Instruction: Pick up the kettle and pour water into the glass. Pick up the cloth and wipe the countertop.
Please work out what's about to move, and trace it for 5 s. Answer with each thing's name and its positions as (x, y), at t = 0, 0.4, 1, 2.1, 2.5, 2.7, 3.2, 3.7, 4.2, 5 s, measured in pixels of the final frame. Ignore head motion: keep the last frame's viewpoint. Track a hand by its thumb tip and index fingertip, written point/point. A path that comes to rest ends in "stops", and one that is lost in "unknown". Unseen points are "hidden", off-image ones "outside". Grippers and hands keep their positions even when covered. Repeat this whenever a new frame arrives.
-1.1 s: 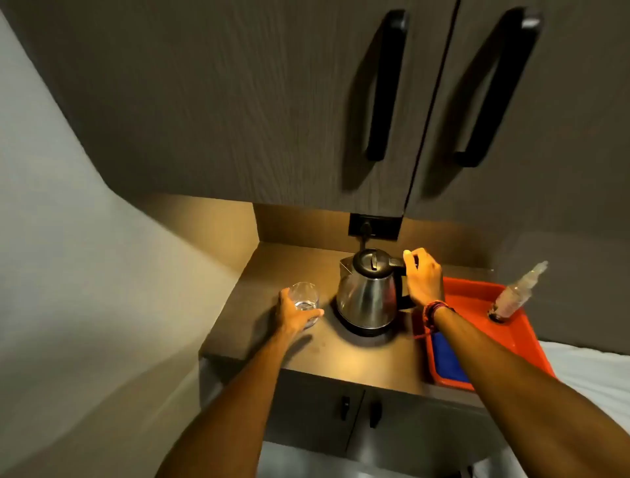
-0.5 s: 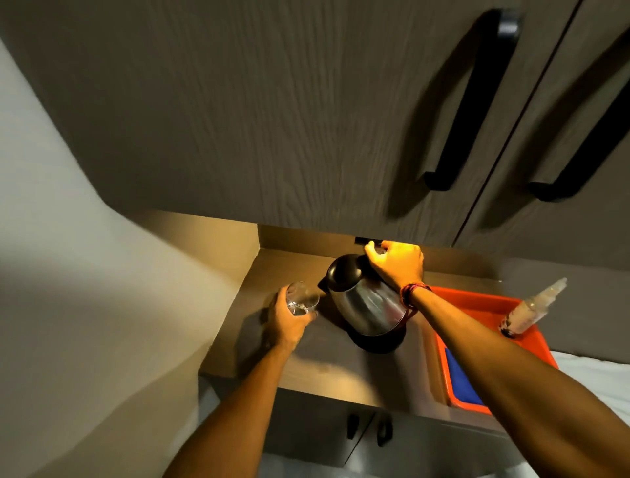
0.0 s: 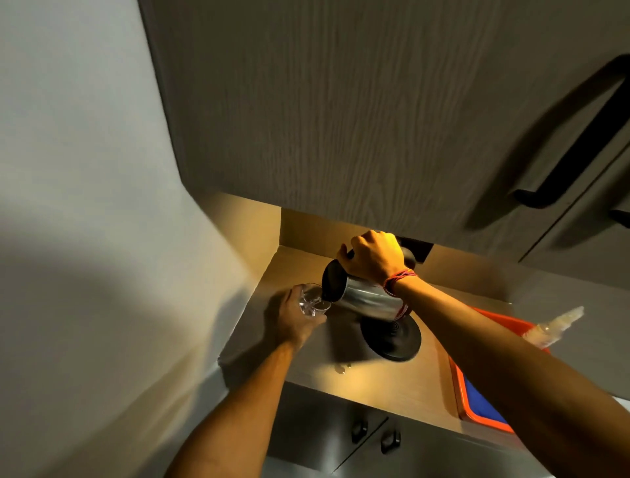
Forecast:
steel electric kettle: (362, 291) (357, 292) (361, 290) (405, 313) stops
clear drinking glass: (313, 301) (312, 303) (314, 301) (330, 309) (330, 309) (330, 309) (330, 309) (330, 309) (331, 305) (297, 301)
folded blue cloth: (484, 402) (484, 402) (484, 402) (484, 402) (484, 402) (492, 397) (485, 363) (344, 360) (344, 357) (320, 342)
left hand: (327, 316)/(313, 290) (324, 319)/(308, 289) (327, 318)/(310, 290) (360, 309)/(328, 275) (485, 380)/(485, 368) (483, 397)/(476, 390) (472, 360)/(460, 360) (341, 359)/(322, 346) (344, 320)/(321, 293) (314, 320)/(293, 292)
right hand: (346, 251)/(364, 260) (336, 259)/(355, 269) (345, 249)/(363, 264) (462, 282)/(447, 297) (502, 370)/(510, 381) (493, 392)/(486, 390) (494, 357)/(493, 351) (355, 364)/(368, 346) (332, 366)/(337, 341) (313, 357)/(315, 331)

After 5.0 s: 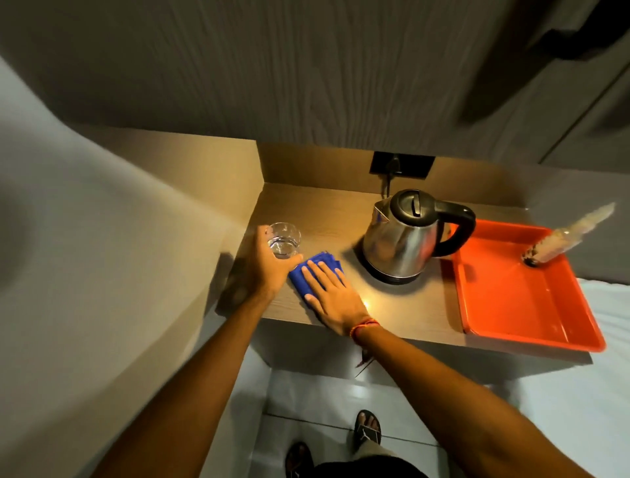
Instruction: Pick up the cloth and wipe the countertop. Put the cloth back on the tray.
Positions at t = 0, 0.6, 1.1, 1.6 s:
clear drinking glass: (283, 241) (328, 253) stops
folded blue cloth: (316, 278) (362, 299) (405, 288) (494, 304)
left hand: (303, 259)/(277, 233) (343, 271)/(315, 239) (407, 283)/(396, 286) (489, 299)/(467, 285)
right hand: (309, 295)/(308, 269) (374, 301)/(391, 289) (413, 290)/(413, 294) (512, 309)/(518, 289)

